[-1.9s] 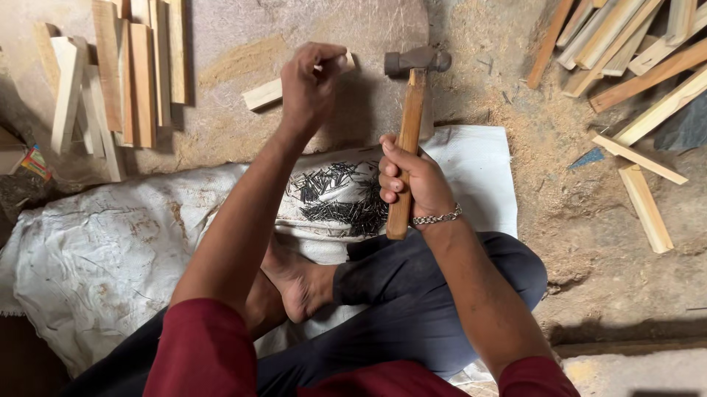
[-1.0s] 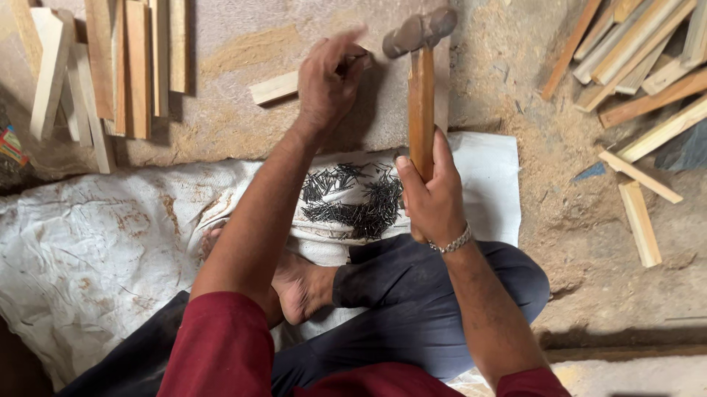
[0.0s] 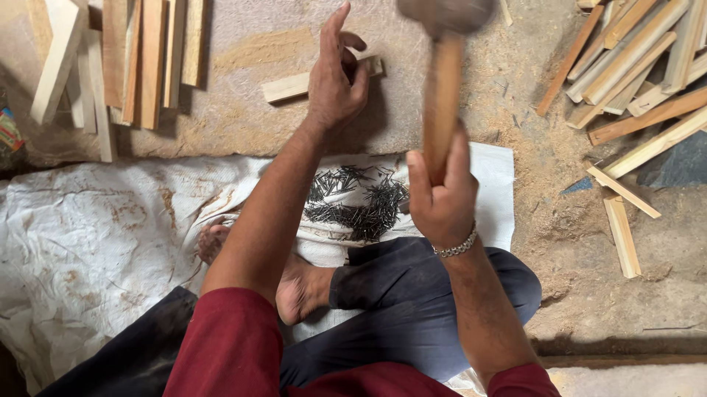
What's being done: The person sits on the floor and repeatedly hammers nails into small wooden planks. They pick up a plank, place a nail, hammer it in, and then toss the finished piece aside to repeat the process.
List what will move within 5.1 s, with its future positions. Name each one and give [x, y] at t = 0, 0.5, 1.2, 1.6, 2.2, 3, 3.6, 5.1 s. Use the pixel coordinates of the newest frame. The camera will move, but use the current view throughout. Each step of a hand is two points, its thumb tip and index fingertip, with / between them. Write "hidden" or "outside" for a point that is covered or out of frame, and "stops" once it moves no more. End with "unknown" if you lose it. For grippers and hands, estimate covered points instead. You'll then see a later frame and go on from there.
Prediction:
ball-peen hammer with wooden handle: [444, 77] [432, 128] [459, 150] [459, 145] [436, 113] [452, 135] [454, 135] [447, 116]
pale wooden plank: [315, 81] [317, 95] [319, 99] [352, 120] [358, 96] [358, 96] [358, 96] [338, 85]
left hand: [362, 65]/[338, 10] [373, 80]/[357, 29] [286, 71]/[247, 63] [336, 126]/[343, 101] [385, 229]/[380, 213] [390, 235]/[384, 228] [401, 233]/[408, 227] [397, 69]/[399, 63]
right hand: [417, 157]/[453, 118] [417, 173]/[450, 144] [442, 168]/[441, 166] [443, 165]/[440, 160] [416, 160]/[454, 129] [429, 171]/[438, 153] [432, 170]/[445, 144] [426, 161]/[445, 134]

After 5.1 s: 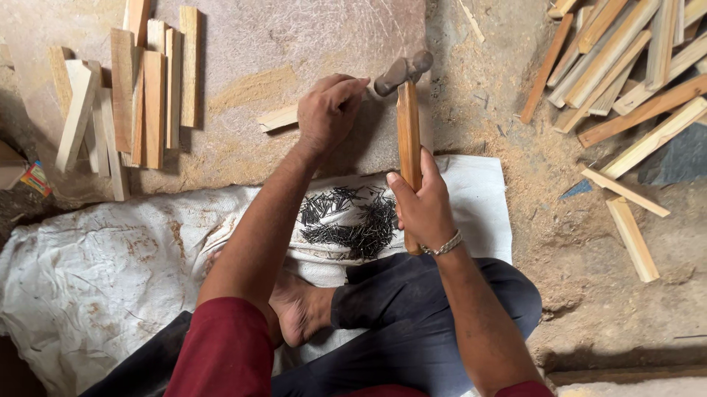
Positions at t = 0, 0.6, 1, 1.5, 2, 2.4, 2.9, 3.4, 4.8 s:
ball-peen hammer with wooden handle: [409, 130] [404, 109] [392, 118] [414, 146] [428, 149] [425, 145] [425, 137] [430, 140] [411, 133]
pale wooden plank: [304, 111] [303, 111] [304, 109] [313, 111] [424, 19] [611, 5] stops
yellow-orange wooden plank: [190, 66] [190, 66] [190, 66] [190, 66] [190, 66] [190, 66] [199, 52] [303, 88] [319, 113]
left hand: [362, 91]/[363, 85] [362, 94]/[329, 42] [342, 94]/[321, 37] [349, 90]/[340, 51] [406, 49]/outside [271, 55]/[257, 28] [219, 21]/[183, 19] [274, 97]/[239, 63] [394, 249]/[386, 241]
right hand: [392, 174]/[410, 147] [395, 177]/[424, 139] [384, 172]/[414, 134] [392, 180]/[401, 164] [410, 172]/[414, 168] [411, 167]/[409, 150] [411, 162]/[409, 146] [419, 166]/[414, 150] [398, 184]/[414, 153]

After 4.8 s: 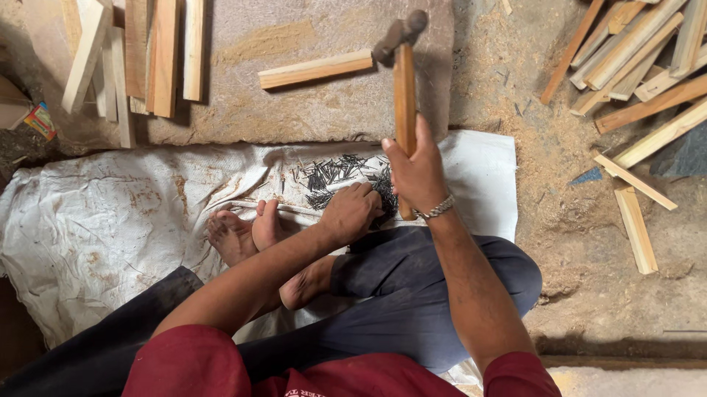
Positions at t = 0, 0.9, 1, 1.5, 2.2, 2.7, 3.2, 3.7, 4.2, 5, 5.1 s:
ball-peen hammer with wooden handle: [404, 97] [424, 99] [423, 96] [421, 91] [395, 77] [393, 84] [421, 109] [421, 112] [426, 110] [428, 100] [428, 99]
yellow-orange wooden plank: [316, 69] [307, 68] [308, 66] [307, 61] [302, 59] [302, 61] [308, 76] [313, 88] [362, 63] [329, 66] [329, 66]
left hand: [380, 214]/[373, 206] [356, 42]/[361, 47] [353, 40]/[360, 43] [357, 42]/[364, 42] [366, 48]/outside [346, 44]/outside [356, 54]/[366, 47] [270, 81]/[247, 78] [333, 78]/[330, 57] [384, 211]/[373, 205] [385, 207]/[375, 200]
right hand: [387, 146]/[406, 119] [405, 132]/[408, 121] [403, 129]/[407, 123] [402, 128]/[406, 121] [384, 132]/[412, 88] [385, 133]/[411, 105] [403, 137]/[410, 132] [402, 136]/[404, 135] [404, 135]/[419, 123] [406, 145]/[423, 119] [407, 143]/[420, 119]

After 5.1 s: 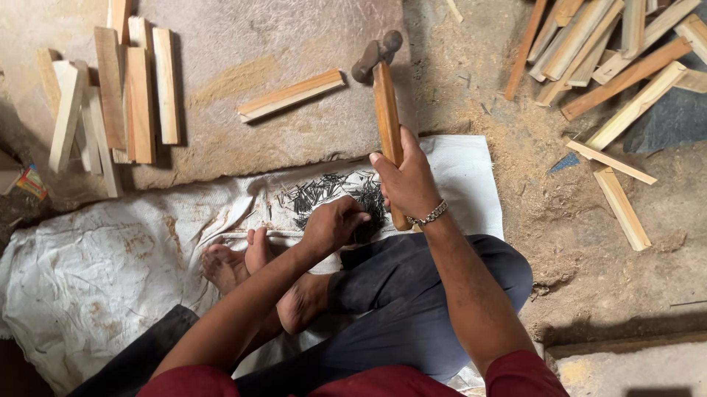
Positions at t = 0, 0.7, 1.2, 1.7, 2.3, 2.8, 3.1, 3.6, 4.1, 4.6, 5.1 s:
ball-peen hammer with wooden handle: [387, 112] [391, 115] [390, 111] [388, 107] [369, 88] [377, 95] [361, 98] [377, 132] [370, 129] [372, 183] [367, 128]
yellow-orange wooden plank: [291, 96] [291, 96] [284, 94] [283, 94] [282, 95] [283, 94] [285, 95] [271, 100] [299, 47] [462, 18] outside
left hand: [367, 218]/[357, 213] [337, 143]/[340, 131] [328, 68]/[331, 60] [330, 64]/[332, 63] [338, 71]/[303, 28] [312, 73]/[283, 21] [313, 75]/[294, 29] [306, 74]/[284, 33] [304, 70]/[277, 29] [507, 150]/[509, 12] [172, 69]/[171, 58]
right hand: [373, 156]/[384, 131] [376, 151]/[385, 132] [375, 149]/[383, 132] [374, 147]/[382, 129] [366, 153]/[386, 116] [365, 147]/[385, 114] [365, 159]/[387, 126] [356, 156]/[362, 153] [348, 145]/[347, 146] [368, 137]/[363, 142] [360, 135]/[338, 147]

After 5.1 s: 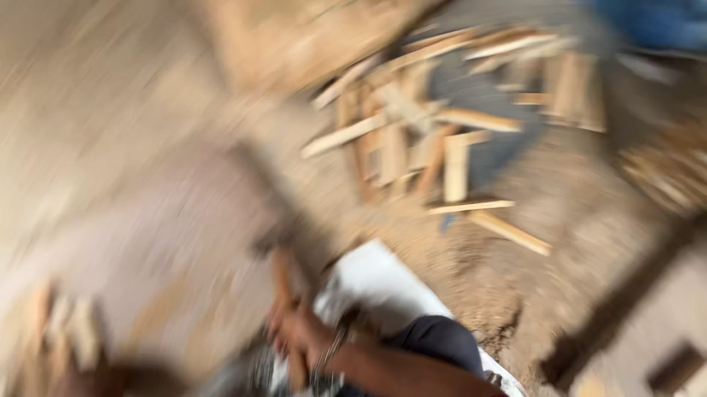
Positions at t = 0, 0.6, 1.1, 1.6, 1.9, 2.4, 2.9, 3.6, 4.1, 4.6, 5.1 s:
ball-peen hammer with wooden handle: [284, 289] [286, 292] [295, 331] [286, 284] [285, 275] [288, 280] [288, 280] [287, 282] [296, 281] [274, 280] [286, 271]
cream wooden plank: [86, 331] [277, 210] [297, 267] [214, 296] [207, 301] [207, 301] [207, 301] [207, 301] [207, 301] [207, 301] [187, 310]
left hand: [106, 333]/[103, 323] [247, 243]/[270, 251] [273, 275]/[285, 269] [204, 313]/[202, 307] [245, 278]/[242, 273] [272, 334]/[273, 330] [293, 335]/[293, 332] [303, 341]/[304, 337] [291, 353]/[293, 347] [228, 303]/[230, 297] [221, 273]/[221, 263]
right hand: [280, 298]/[269, 317] [271, 311]/[272, 317] [282, 300]/[277, 306] [275, 305]/[278, 312] [275, 294]/[274, 299] [275, 299]/[277, 303] [275, 299]/[277, 303] [274, 301]/[276, 306] [284, 296]/[290, 306] [275, 315]/[287, 285] [284, 294]/[281, 287]

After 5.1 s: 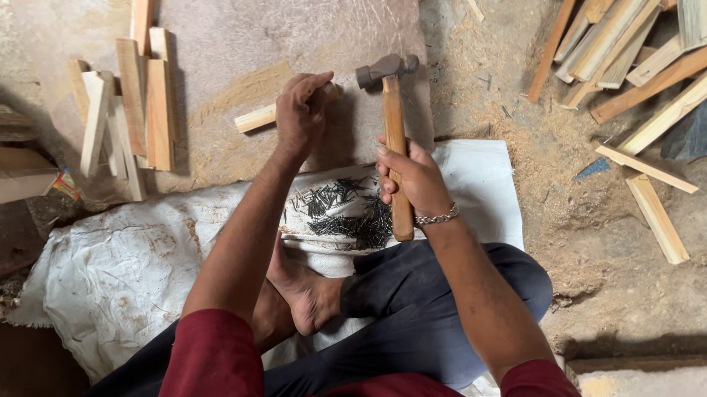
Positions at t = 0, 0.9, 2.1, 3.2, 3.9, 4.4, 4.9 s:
ball-peen hammer with wooden handle: [394, 127] [352, 101] [362, 104] [403, 128] [398, 111] [384, 104] [384, 103]
cream wooden plank: [282, 109] [269, 108] [273, 110] [317, 114] [300, 104] stops
left hand: [324, 89]/[330, 76] [332, 89]/[303, 51] [315, 89]/[289, 44] [325, 104]/[324, 105] [355, 160]/[355, 156] [370, 232]/[366, 227] [348, 186]/[352, 184]
right hand: [383, 150]/[378, 140] [356, 158]/[367, 112] [373, 158]/[371, 113] [392, 159]/[413, 107] [392, 156]/[404, 107] [384, 157]/[393, 108] [379, 163]/[394, 111]

